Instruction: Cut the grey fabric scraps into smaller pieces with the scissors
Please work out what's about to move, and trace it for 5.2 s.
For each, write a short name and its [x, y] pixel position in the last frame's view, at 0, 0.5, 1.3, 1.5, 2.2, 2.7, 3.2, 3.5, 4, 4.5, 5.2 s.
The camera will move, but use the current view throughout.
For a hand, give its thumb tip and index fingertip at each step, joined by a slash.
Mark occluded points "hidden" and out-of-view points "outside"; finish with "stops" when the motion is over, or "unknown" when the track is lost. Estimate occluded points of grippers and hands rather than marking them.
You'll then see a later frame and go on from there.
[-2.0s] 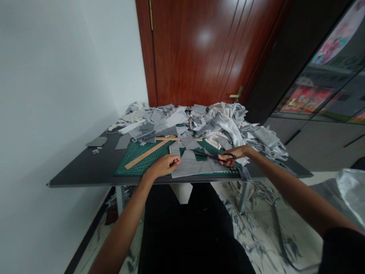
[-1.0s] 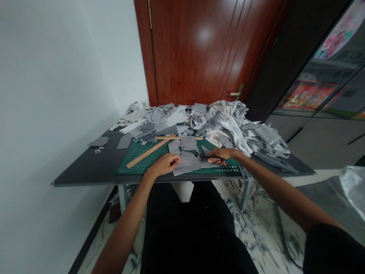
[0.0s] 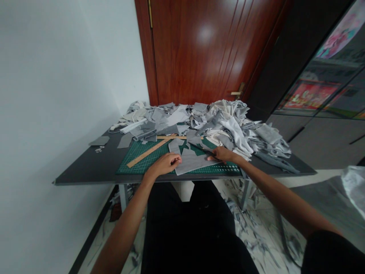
black scissors: [205, 151] [212, 154] [203, 154] [203, 154] [206, 155] [202, 154] [205, 152] [218, 148] [221, 152] [225, 156] [222, 157]
left hand: [180, 162]/[179, 165] [180, 163]/[182, 164] [181, 164]/[182, 165] [181, 164]/[182, 165] [181, 164]/[181, 164] [181, 164]/[182, 164] [181, 164]/[182, 165] [181, 162]/[183, 162] [172, 163]/[177, 165] [181, 166]/[186, 167] [195, 173]/[202, 171]
right hand: [205, 159]/[216, 159] [217, 162]/[222, 160] [208, 165]/[213, 158] [209, 165]/[214, 160] [211, 165]/[217, 161] [207, 164]/[213, 159] [211, 162]/[217, 158] [221, 158]/[227, 156] unknown

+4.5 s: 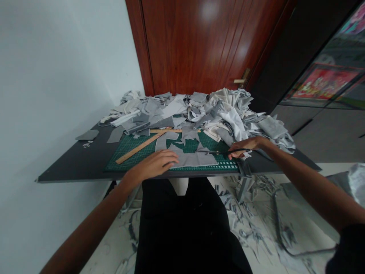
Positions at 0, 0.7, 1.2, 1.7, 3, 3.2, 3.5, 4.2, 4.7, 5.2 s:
black scissors: [222, 152] [219, 153] [232, 147] [236, 195] [216, 179] [216, 177] [215, 174] [230, 170] [234, 171] [214, 159]
large grey fabric piece: [184, 158] [178, 157] [177, 155] [178, 156] [175, 159] [175, 158] [174, 158] [175, 159] [182, 161] [183, 162]
left hand: [173, 163]/[179, 163] [189, 170]/[196, 168] [188, 172]/[195, 168] [196, 174]/[201, 165] [196, 176]/[201, 165] [196, 175]/[201, 165] [196, 175]/[201, 166] [197, 177]/[201, 169] [192, 181]/[198, 175] [178, 177]/[180, 166]
right hand: [232, 158]/[233, 161] [228, 162]/[235, 158] [243, 151]/[239, 160] [255, 198]/[241, 219] [220, 181]/[218, 193] [223, 174]/[219, 192] [220, 169]/[216, 186] [237, 173]/[229, 187] [241, 188]/[236, 191] [220, 176]/[229, 170]

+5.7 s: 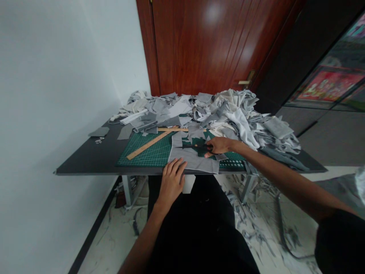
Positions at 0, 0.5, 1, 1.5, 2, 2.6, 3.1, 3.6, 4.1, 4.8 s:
black scissors: [200, 147] [192, 145] [207, 144] [218, 149] [213, 139] [202, 126] [203, 121] [218, 139] [234, 172] [224, 165]
large grey fabric piece: [190, 159] [191, 160] [190, 159] [193, 161] [182, 150] [185, 151] [192, 149] stops
left hand: [183, 174]/[187, 163] [183, 175]/[188, 163] [175, 162]/[172, 153] [173, 156]/[173, 155] [181, 135]/[175, 126] [191, 138]/[192, 137] [197, 142]/[195, 137] [195, 146]/[189, 150] [194, 143]/[192, 146] [195, 146]/[193, 143]
right hand: [205, 158]/[211, 153] [199, 156]/[206, 151] [213, 156]/[217, 151] [222, 162]/[226, 158] [211, 150]/[211, 149] [195, 141]/[200, 138] [199, 133]/[205, 130] [214, 149]/[220, 149] [239, 185]/[234, 182] [225, 172]/[229, 175]

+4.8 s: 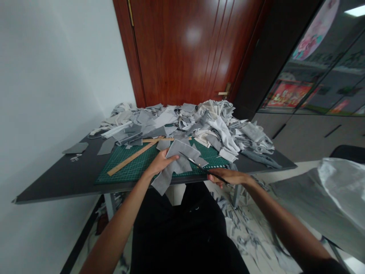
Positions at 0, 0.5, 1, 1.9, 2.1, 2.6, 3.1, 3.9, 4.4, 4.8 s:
black scissors: [208, 172] [206, 172] [204, 171] [204, 172] [205, 172] [204, 174] [201, 173] [196, 170] stops
large grey fabric piece: [178, 160] [177, 161] [177, 160] [172, 167] stops
left hand: [180, 156]/[178, 153] [180, 156]/[177, 154] [180, 157]/[178, 153] [179, 160]/[175, 162] [177, 154]/[175, 157] [173, 150]/[174, 152] [173, 156]/[176, 146] [179, 156]/[176, 142] stops

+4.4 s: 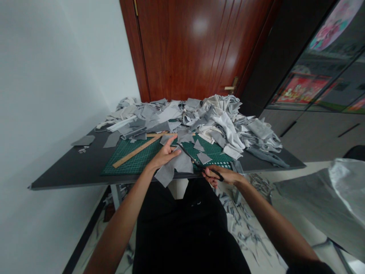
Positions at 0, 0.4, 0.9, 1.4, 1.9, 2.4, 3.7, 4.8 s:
black scissors: [197, 164] [198, 164] [202, 150] [212, 140] [217, 139] [220, 139] [216, 138] [209, 137]
large grey fabric piece: [176, 164] [175, 164] [174, 158] [175, 155] [173, 153] [176, 153] [174, 146] [176, 152]
left hand: [182, 151]/[178, 136] [181, 151]/[178, 136] [178, 146]/[173, 135] [172, 143]/[167, 133] [168, 145]/[163, 134] [167, 141]/[167, 145] [158, 135]/[166, 131] [167, 148]/[164, 139]
right hand: [205, 171]/[208, 178] [203, 175]/[210, 178] [206, 159]/[209, 167] [204, 146]/[208, 150] [209, 144]/[212, 150] [210, 143]/[213, 150] [207, 144]/[208, 149] [200, 149]/[204, 148]

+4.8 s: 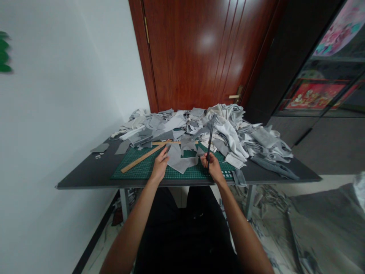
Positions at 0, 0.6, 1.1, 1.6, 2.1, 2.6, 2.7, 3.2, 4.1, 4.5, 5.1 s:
black scissors: [209, 145] [202, 145] [199, 143] [208, 126] [208, 143] [183, 168] [182, 169] [181, 170] [182, 170] [181, 168] [183, 166]
large grey fabric piece: [179, 160] [173, 157] [179, 159] [182, 151] [178, 157] [171, 147] [172, 147] [175, 151] [176, 151] [175, 150] [177, 154]
left hand: [170, 156]/[168, 147] [160, 154]/[156, 146] [173, 151]/[172, 146] [178, 149]/[178, 143] [173, 147]/[175, 147] [161, 133]/[163, 134] [162, 133]/[163, 132] [169, 136]/[168, 137] [169, 137]/[168, 138] [169, 136]/[168, 136] [174, 141]/[172, 140]
right hand: [200, 157]/[205, 157] [196, 161]/[200, 158] [192, 155]/[197, 154] [188, 140]/[194, 141] [189, 153]/[195, 156] [187, 185]/[176, 183] [187, 186]/[175, 185] [185, 186]/[174, 185] [180, 188]/[177, 186] [174, 186]/[179, 185] [183, 184]/[180, 184]

